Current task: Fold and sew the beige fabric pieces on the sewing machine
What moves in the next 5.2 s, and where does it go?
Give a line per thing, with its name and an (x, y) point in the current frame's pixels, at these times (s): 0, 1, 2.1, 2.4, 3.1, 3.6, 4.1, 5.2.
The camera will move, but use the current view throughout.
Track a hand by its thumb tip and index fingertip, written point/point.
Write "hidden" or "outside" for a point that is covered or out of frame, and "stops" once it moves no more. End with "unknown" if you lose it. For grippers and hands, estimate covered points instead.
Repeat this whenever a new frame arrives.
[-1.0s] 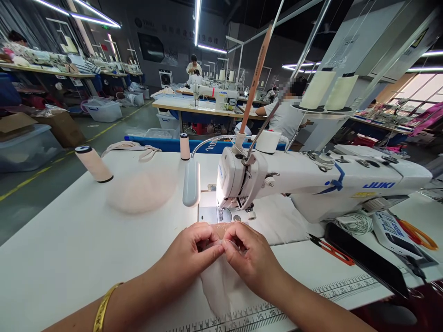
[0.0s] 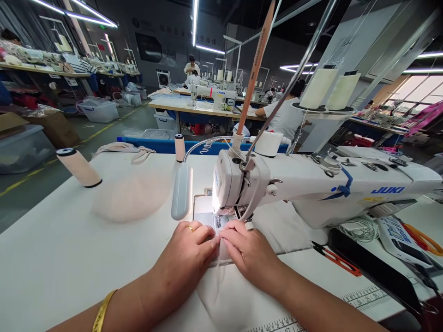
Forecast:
sheer beige fabric piece: (221, 272) (219, 256) (225, 237) (224, 239) (221, 250) (221, 240) stops
left hand: (212, 242)/(219, 247) (209, 293)/(218, 261) (212, 238)/(213, 248) (222, 239)/(212, 255) (214, 249)/(223, 257) (212, 239)/(220, 247) (212, 238)/(218, 248) (209, 247)/(222, 255)
right hand: (232, 238)/(220, 244) (223, 263)/(218, 242) (234, 224)/(230, 238) (233, 234)/(229, 245) (222, 271)/(235, 266) (222, 259)/(226, 253) (220, 260)/(229, 254) (227, 254)/(228, 259)

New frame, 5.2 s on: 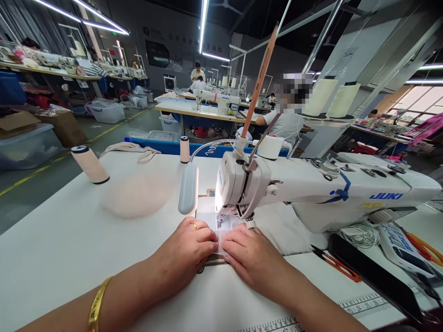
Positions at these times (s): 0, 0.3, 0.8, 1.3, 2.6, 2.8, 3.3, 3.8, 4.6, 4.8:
sheer beige fabric piece: (221, 240) (221, 236) (221, 234) (219, 227) (222, 245) (221, 244) (221, 238) (220, 234) (219, 223) (220, 223)
left hand: (210, 244)/(222, 253) (210, 240)/(220, 246) (207, 238)/(216, 245) (209, 227)/(216, 233) (215, 251)/(213, 260) (213, 243)/(213, 253) (209, 247)/(219, 258) (205, 244)/(216, 254) (210, 220)/(208, 233) (211, 226)/(214, 235)
right hand: (227, 253)/(229, 258) (228, 249)/(228, 254) (230, 245)/(226, 251) (229, 239)/(227, 245) (235, 249)/(226, 256) (237, 245)/(226, 251) (240, 245)/(226, 248) (236, 244)/(221, 248) (236, 236)/(220, 236) (237, 238)/(221, 237)

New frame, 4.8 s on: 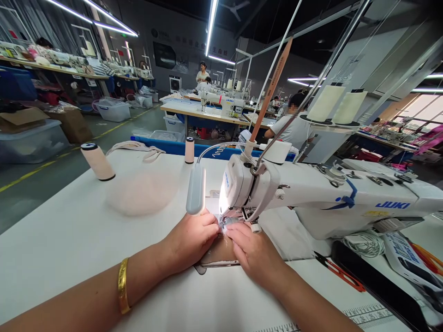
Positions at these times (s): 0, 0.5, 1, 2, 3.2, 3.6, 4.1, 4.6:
sheer beige fabric piece: (223, 224) (221, 222) (215, 224) (207, 254) (223, 265) stops
left hand: (215, 227)/(217, 237) (213, 226)/(219, 233) (209, 237)/(206, 231) (201, 231)/(196, 232) (214, 238)/(228, 237) (212, 237)/(224, 238) (213, 237)/(222, 241) (213, 237)/(227, 238)
right hand: (240, 240)/(224, 239) (240, 237)/(225, 232) (237, 238)/(221, 234) (221, 294)/(198, 303) (231, 247)/(232, 260) stops

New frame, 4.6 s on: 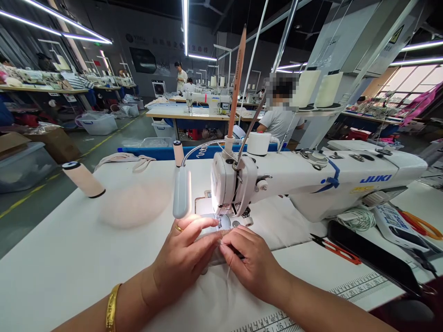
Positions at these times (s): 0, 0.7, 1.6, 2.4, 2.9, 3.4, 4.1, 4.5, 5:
sheer beige fabric piece: (220, 263) (219, 263) (219, 263) (221, 264) (222, 268) (234, 281) (232, 263) (229, 263) (230, 257)
left hand: (209, 238)/(222, 236) (208, 237)/(216, 243) (209, 237)/(216, 245) (209, 243)/(222, 242) (209, 238)/(213, 252) (224, 265)/(221, 277) (221, 251)/(221, 261) (217, 251)/(225, 251) (217, 248)/(223, 243)
right hand: (225, 244)/(232, 258) (225, 245)/(230, 260) (224, 250)/(218, 239) (232, 245)/(223, 250) (232, 248)/(223, 254) (241, 253)/(247, 261) (249, 231)/(240, 234) (233, 240)/(223, 243) (235, 233)/(223, 232)

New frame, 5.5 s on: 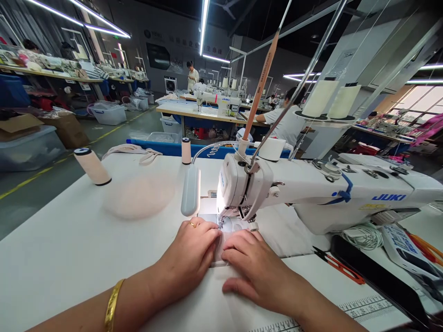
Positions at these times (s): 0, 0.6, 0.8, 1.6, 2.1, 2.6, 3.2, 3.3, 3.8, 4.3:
sheer beige fabric piece: (221, 251) (231, 236) (231, 235) (231, 247) (227, 249) (226, 246) (226, 245) (225, 245) (225, 237) (218, 227)
left hand: (211, 242)/(224, 242) (218, 232)/(216, 237) (219, 231)/(216, 238) (215, 231)/(214, 245) (218, 246)/(224, 254) (215, 239)/(220, 246) (214, 239)/(221, 245) (215, 237)/(220, 244) (214, 229)/(218, 236) (214, 235)/(204, 239)
right hand: (223, 274)/(228, 264) (239, 223)/(233, 236) (239, 222)/(235, 236) (232, 248)/(239, 262) (230, 260)/(233, 265) (230, 252)/(224, 250) (231, 249)/(226, 253) (231, 246)/(226, 251) (232, 239)/(223, 237) (233, 242)/(221, 240)

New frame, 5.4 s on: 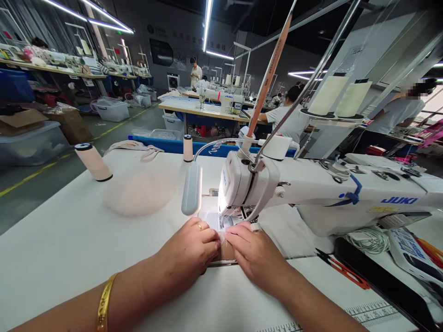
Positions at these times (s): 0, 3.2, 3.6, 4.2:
sheer beige fabric piece: hidden (279, 225) (272, 250) (217, 276)
right hand: (239, 243)/(223, 242) (285, 240)/(282, 236) (278, 277)/(269, 278) unknown

